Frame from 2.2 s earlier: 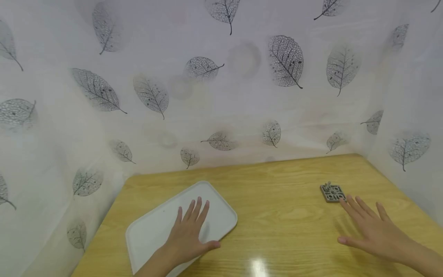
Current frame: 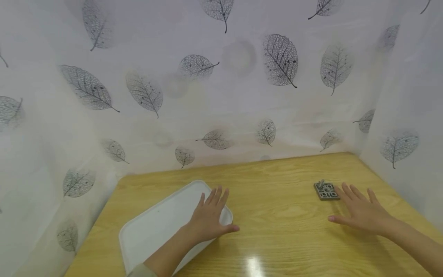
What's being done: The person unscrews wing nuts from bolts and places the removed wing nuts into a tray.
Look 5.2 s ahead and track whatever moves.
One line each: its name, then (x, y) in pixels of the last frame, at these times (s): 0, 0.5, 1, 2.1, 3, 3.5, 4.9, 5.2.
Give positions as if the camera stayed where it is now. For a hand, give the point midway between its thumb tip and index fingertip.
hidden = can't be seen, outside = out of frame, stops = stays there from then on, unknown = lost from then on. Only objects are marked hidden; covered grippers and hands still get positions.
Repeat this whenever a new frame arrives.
right hand: (333, 200) (333, 198) (337, 193) (348, 188) (345, 186) (344, 186) (338, 190) (335, 190)

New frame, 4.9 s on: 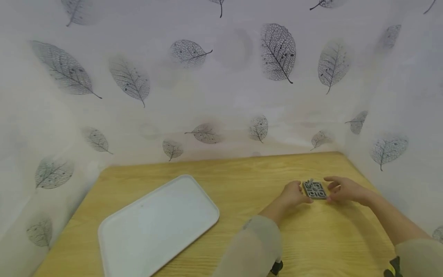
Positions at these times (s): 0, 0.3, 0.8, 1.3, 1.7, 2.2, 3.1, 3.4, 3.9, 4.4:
gray square bolt base: (314, 190) (315, 190) (314, 194) (313, 197) (313, 198) (309, 200) (301, 201) (299, 203) (292, 207) (284, 213)
metal wing nut: (310, 185) (310, 185) (309, 189) (308, 192) (307, 193) (303, 194) (295, 194) (293, 197) (287, 200) (278, 207)
left hand: (309, 194) (315, 197) (311, 197) (307, 199) (307, 202) (304, 204) (294, 202) (291, 205) (285, 209) (278, 216)
right hand: (326, 190) (323, 190) (322, 196) (321, 200) (320, 202) (316, 204) (309, 204) (307, 206) (301, 210) (293, 215)

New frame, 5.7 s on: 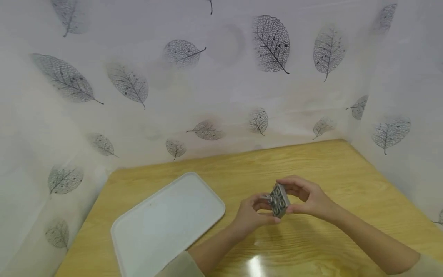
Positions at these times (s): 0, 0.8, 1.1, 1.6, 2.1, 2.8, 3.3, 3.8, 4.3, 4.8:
gray square bolt base: (280, 201) (278, 205) (278, 205) (278, 207) (276, 209) (276, 208) (275, 208) (273, 208) stops
metal wing nut: (272, 199) (269, 202) (269, 203) (268, 204) (266, 207) (267, 204) (265, 204) stops
left hand: (277, 208) (275, 211) (269, 208) (266, 208) (268, 211) (269, 206) (265, 208) stops
right hand: (283, 198) (279, 205) (278, 206) (278, 208) (276, 210) (276, 208) (276, 208) (274, 208) (273, 210) (272, 211)

